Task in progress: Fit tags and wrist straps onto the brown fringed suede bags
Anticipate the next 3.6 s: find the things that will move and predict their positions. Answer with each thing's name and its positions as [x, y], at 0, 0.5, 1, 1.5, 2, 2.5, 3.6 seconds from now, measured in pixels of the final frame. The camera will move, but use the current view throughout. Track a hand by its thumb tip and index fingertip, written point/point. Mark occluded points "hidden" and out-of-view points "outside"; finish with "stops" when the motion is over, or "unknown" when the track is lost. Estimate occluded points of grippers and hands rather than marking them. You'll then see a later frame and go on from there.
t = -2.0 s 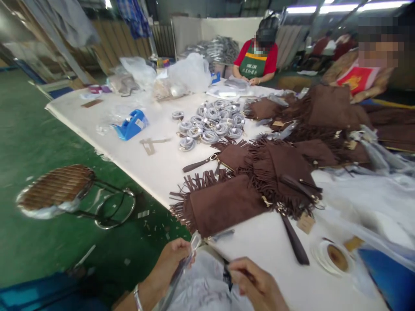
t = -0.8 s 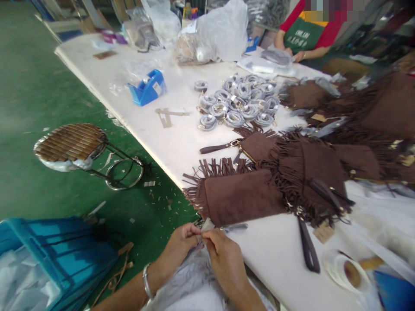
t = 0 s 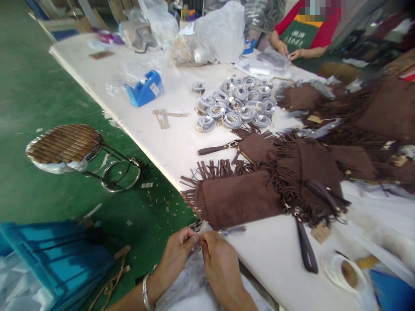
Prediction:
plastic-sleeved wrist strap: [198, 242] [198, 246] [196, 250] [189, 261] [189, 261] [190, 265] [183, 267]
left hand: [199, 237]/[199, 243] [199, 237]/[198, 243] [200, 238]/[200, 242] [203, 243]/[202, 240] stops
right hand: [208, 242]/[202, 247] [210, 244]/[209, 236] [206, 246]/[211, 245] [203, 245]/[202, 243] [205, 245]/[204, 243] [207, 246]/[204, 244] [204, 242]/[204, 240]

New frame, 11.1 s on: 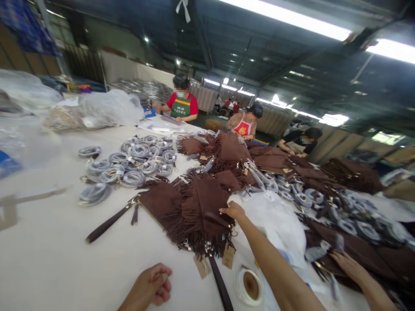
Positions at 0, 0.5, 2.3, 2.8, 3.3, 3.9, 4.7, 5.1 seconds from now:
brown fringed suede bag: [209, 206] [209, 202] [138, 256] [145, 248] [152, 239] stops
translucent tape strip: hidden hidden hidden hidden [275, 302] outside outside outside
left hand: [175, 272]/[171, 275] [165, 260]/[167, 268] unknown
right hand: [224, 205]/[227, 206] [217, 192]/[217, 191] outside outside outside outside outside outside

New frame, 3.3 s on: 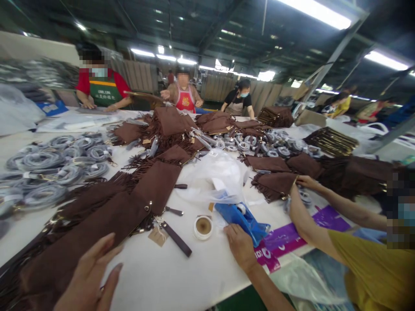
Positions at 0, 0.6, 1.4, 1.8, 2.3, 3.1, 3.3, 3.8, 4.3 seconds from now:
translucent tape strip: [222, 227] [231, 230] [249, 252] [218, 263] [164, 294] outside outside outside outside
left hand: [117, 267]/[123, 247] [223, 229]/[228, 226] [231, 249]/[248, 231] [211, 263]/[208, 266] [168, 285]/[166, 301] outside outside outside outside
right hand: [229, 232]/[225, 232] [236, 235]/[232, 238] [253, 247]/[251, 255] [232, 255]/[224, 252] [202, 243]/[202, 229] outside outside outside outside

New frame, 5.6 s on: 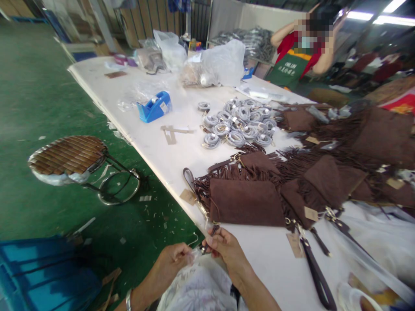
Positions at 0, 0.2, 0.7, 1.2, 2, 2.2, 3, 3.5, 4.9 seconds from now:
translucent tape strip: [195, 254] [195, 255] [197, 254] [206, 251] [201, 246] [201, 244] [207, 240] [210, 238] [211, 240]
left hand: [193, 256]/[191, 263] [193, 257]/[191, 264] [197, 257]/[194, 264] [209, 247]/[207, 255] [200, 247]/[199, 255] [203, 245]/[202, 250] [208, 234]/[207, 236] [213, 230]/[210, 239] [216, 231]/[214, 237]
right hand: [208, 236]/[210, 234] [208, 235]/[209, 235] [206, 234]/[211, 239] [209, 236]/[214, 244] [217, 242]/[210, 236] [217, 243]/[209, 240] [216, 235]/[210, 236] [218, 236]/[213, 237] [219, 236]/[214, 240]

